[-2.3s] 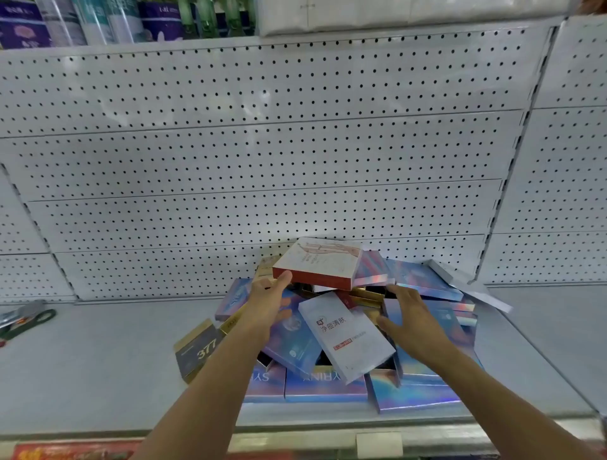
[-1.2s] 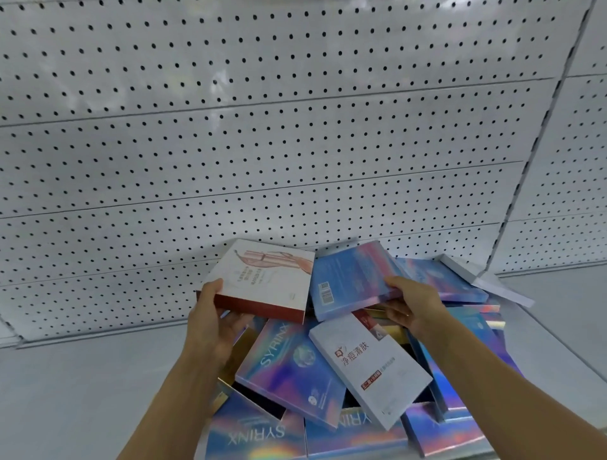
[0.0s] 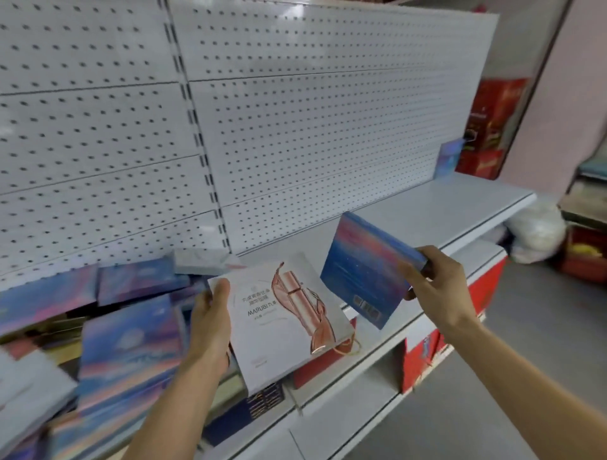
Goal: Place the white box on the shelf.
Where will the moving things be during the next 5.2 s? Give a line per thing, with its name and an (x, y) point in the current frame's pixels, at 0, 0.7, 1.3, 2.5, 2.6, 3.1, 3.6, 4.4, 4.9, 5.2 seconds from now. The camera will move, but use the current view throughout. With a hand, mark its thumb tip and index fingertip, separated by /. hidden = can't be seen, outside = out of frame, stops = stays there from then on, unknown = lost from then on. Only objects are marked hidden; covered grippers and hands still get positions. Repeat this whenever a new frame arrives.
white box with pink cosmetic picture: (283, 321) (391, 236) (436, 200) (489, 169) (485, 167) (475, 163) (471, 175) (506, 150) stops
blue holographic SYRINX box: (370, 268) (411, 205) (442, 181) (481, 170) (477, 169) (476, 165) (492, 162) (486, 165) (465, 158) (456, 159)
left hand: (228, 279)/(231, 281) (357, 212)/(353, 206) (416, 195)/(396, 183) (463, 173)/(448, 165) (459, 170)/(445, 162) (446, 165)/(435, 159) (446, 177)/(432, 179) (477, 163)/(476, 163) (454, 185)/(430, 186) (455, 188)/(427, 187)
right hand: (406, 259)/(406, 260) (433, 225)/(427, 215) (459, 204)/(454, 188) (496, 164)/(491, 165) (493, 162)/(487, 163) (487, 151)/(481, 151) (485, 146)/(483, 146) (495, 154)/(488, 153) (472, 152)/(474, 149) (463, 150)/(464, 143)

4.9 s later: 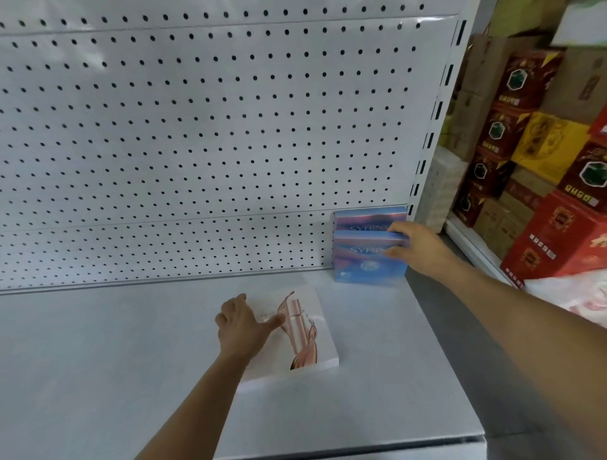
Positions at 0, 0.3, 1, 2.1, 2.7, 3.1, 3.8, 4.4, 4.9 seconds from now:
white box with pink cosmetic picture: (287, 334) (287, 334) (287, 334) (287, 334) (287, 334) (261, 322) (208, 295) (139, 287) (124, 271)
left hand: (282, 315)/(240, 294) (285, 322)/(236, 294) (281, 318)/(236, 294) (361, 258)/(345, 235) (247, 317)/(238, 311) (228, 318)/(222, 300) (172, 281)/(179, 260) (83, 276)/(70, 244) (59, 265)/(59, 234)
right hand: (388, 252)/(392, 246) (383, 238)/(394, 220) (381, 239)/(406, 217) (392, 233)/(406, 224) (326, 319)/(337, 331) (309, 325)/(316, 319) (261, 305)/(269, 281) (175, 295)/(183, 277) (136, 282)/(144, 267)

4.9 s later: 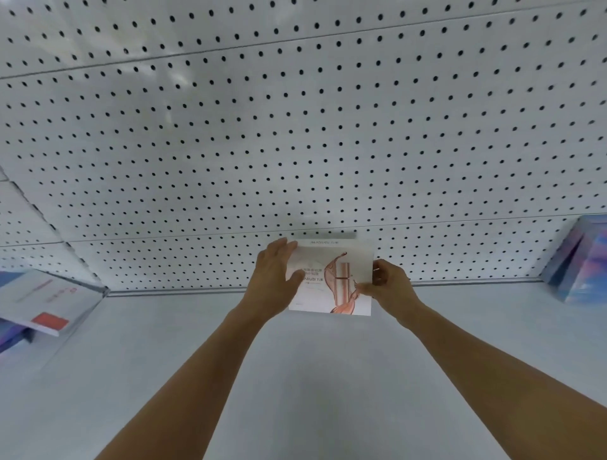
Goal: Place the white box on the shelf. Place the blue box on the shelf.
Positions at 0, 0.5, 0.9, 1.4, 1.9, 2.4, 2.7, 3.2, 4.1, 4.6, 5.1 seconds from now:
left hand: (300, 269)/(292, 237) (301, 267)/(292, 233) (303, 294)/(289, 252) (187, 394)/(174, 361) outside outside outside outside outside outside outside
right hand: (359, 289)/(362, 273) (355, 273)/(360, 262) (355, 296)/(367, 266) (267, 371)/(267, 341) outside outside outside outside outside outside outside

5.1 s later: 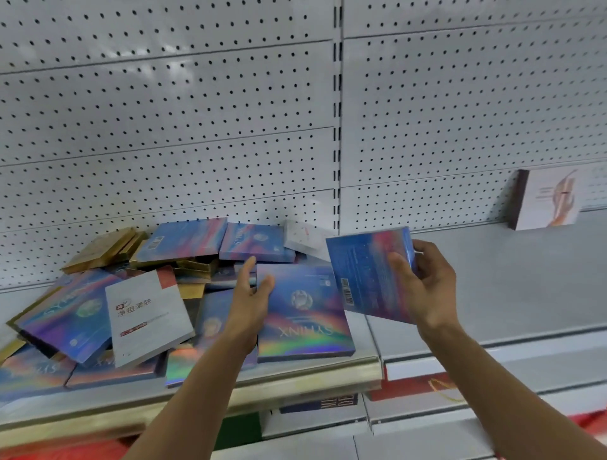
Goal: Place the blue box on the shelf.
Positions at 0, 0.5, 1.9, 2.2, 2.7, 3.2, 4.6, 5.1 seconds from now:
blue holographic SYRINX box: (303, 311) (486, 315) outside outside outside outside outside outside
blue holographic SYRINX box: (374, 275) (560, 280) outside outside outside outside outside hidden
left hand: (270, 274)/(258, 256) (496, 257)/(472, 256) outside outside outside outside outside outside
right hand: (395, 251)/(400, 248) (566, 311)/(561, 298) outside outside outside outside outside outside

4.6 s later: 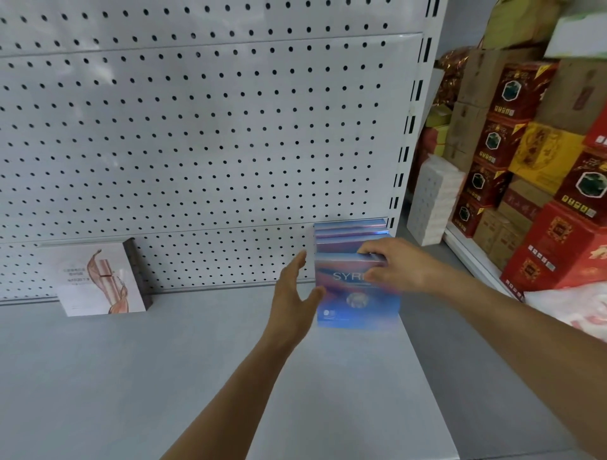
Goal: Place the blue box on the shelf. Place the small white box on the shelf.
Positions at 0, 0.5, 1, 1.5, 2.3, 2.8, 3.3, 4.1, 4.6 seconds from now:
left hand: (320, 290)/(304, 254) (342, 284)/(319, 243) (341, 281)/(318, 240) (284, 325)/(259, 284) outside outside outside outside outside
right hand: (365, 274)/(362, 264) (367, 260)/(362, 245) (366, 264)/(362, 234) (314, 330)/(318, 293) outside outside outside outside outside

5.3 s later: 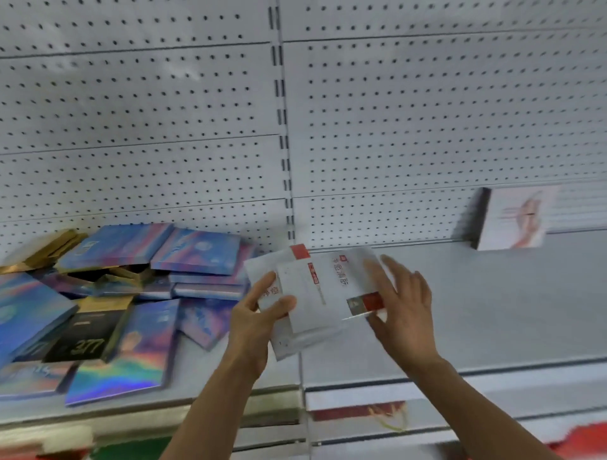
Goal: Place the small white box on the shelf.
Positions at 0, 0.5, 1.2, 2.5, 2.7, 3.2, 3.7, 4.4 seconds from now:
small white box with red label: (277, 294) (481, 297) (566, 269) (597, 236) (604, 234) outside outside (591, 211)
small white box with red label: (332, 287) (541, 301) outside (593, 212) (585, 208) (579, 183) stops
left hand: (298, 303)/(281, 275) (500, 320)/(473, 282) (547, 265)/(517, 228) (577, 237)/(554, 223) (580, 230)/(562, 220) (596, 210)/(595, 207) (551, 213)/(526, 205) (513, 208)/(482, 205)
right hand: (379, 304)/(388, 265) (592, 318)/(556, 318) outside outside (604, 203)/(601, 195) outside outside (602, 210)/outside

